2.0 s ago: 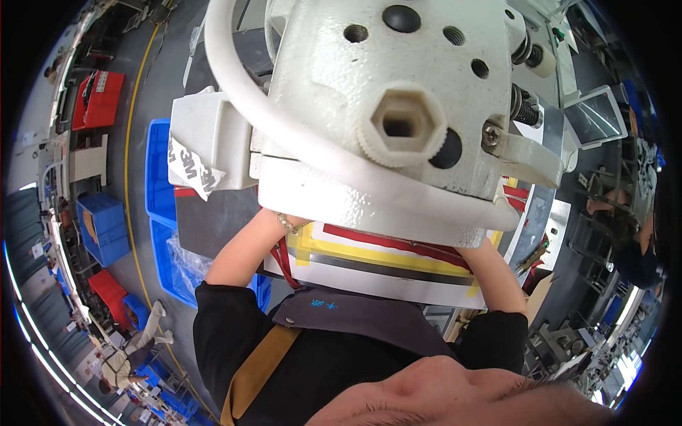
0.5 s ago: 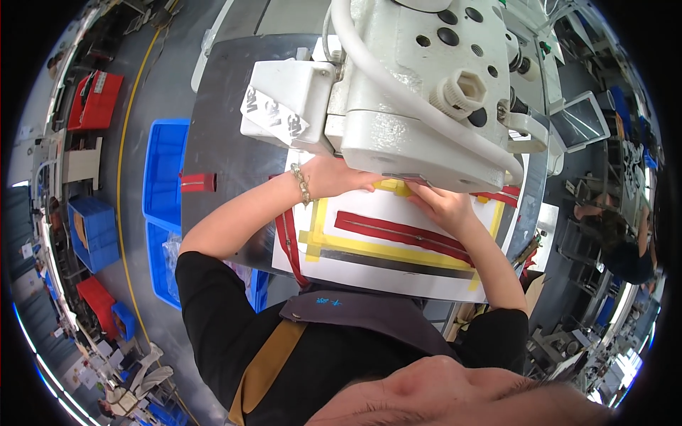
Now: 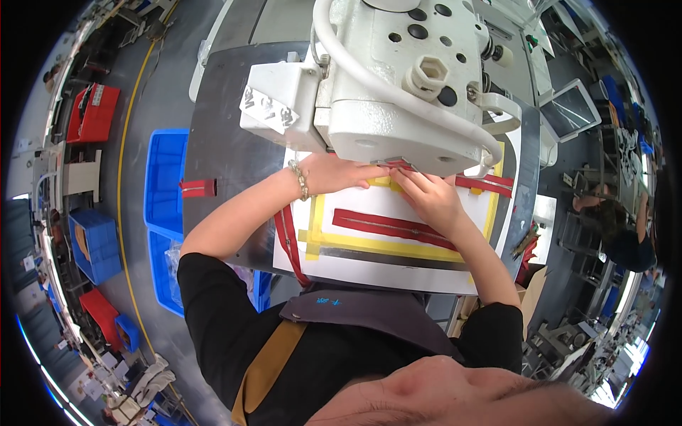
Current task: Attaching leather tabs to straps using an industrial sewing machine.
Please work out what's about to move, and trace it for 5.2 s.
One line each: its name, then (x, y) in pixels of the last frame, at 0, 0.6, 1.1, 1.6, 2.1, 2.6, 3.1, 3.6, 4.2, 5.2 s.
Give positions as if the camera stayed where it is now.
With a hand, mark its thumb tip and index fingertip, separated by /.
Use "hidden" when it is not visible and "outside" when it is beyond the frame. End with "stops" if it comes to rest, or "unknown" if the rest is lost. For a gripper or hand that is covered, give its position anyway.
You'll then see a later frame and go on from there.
red zipper strap with leather tab: (462, 181) (455, 175) (454, 176) (452, 177) (453, 176) (453, 180) (455, 174) (455, 174) (453, 171) (466, 161)
left hand: (365, 186)/(386, 175) (362, 184)/(370, 162) (359, 182)/(367, 163) (359, 186)/(367, 164) (363, 185)/(369, 163) (359, 184)/(373, 166) (358, 182)/(372, 163) (360, 179)/(377, 160) (355, 176)/(375, 157) (355, 142)/(362, 136)
right hand: (406, 188)/(397, 174) (405, 187)/(395, 167) (403, 191)/(393, 167) (401, 193)/(392, 168) (401, 194)/(393, 170) (401, 196)/(392, 173) (401, 190)/(393, 170) (403, 188)/(395, 168) (403, 189)/(395, 172) (404, 170)/(405, 164)

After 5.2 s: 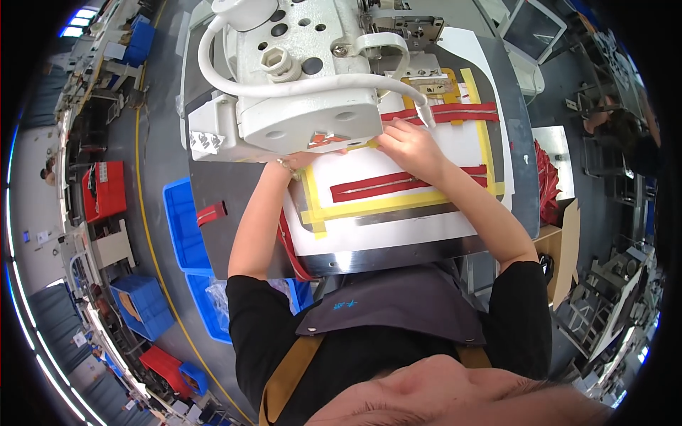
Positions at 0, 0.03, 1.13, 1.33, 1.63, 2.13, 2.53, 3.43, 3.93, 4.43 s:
red zipper strap with leather tab: (439, 114) (440, 114) (438, 131) (433, 130) (433, 128) (434, 131) (430, 129) (450, 155) (440, 190) (355, 272)
left hand: (334, 136)/(340, 128) (334, 135)/(340, 127) (350, 172)/(336, 145) (349, 170)/(337, 141) (345, 174)/(334, 143) (340, 157)/(340, 149) (337, 152)/(340, 154) (348, 165)/(342, 156) (343, 161)/(345, 157) (310, 211)/(312, 204)
right hand: (384, 145)/(382, 139) (385, 145)/(382, 139) (391, 149)/(385, 142) (380, 107)/(384, 81) (383, 108)/(387, 88) (387, 136)/(397, 132) (389, 132)/(402, 138) (393, 152)/(400, 152) (393, 181)/(412, 180) (351, 254)/(337, 262)

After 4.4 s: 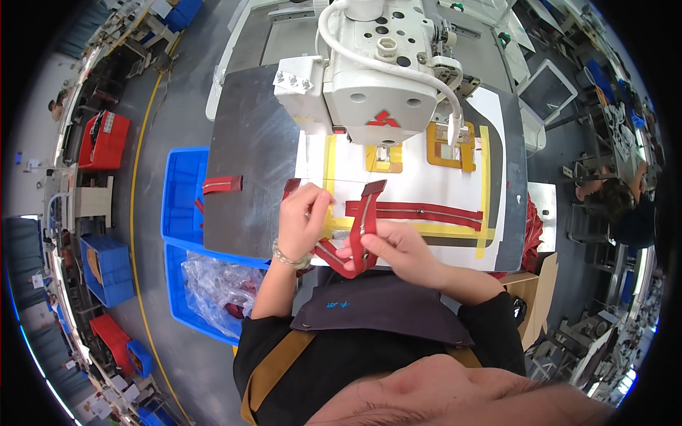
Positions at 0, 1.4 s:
red zipper strap with leather tab: (358, 261) (350, 275)
left hand: (327, 198)/(330, 193) (360, 226)/(364, 203)
right hand: (364, 238)/(346, 246) (369, 188)/(371, 199)

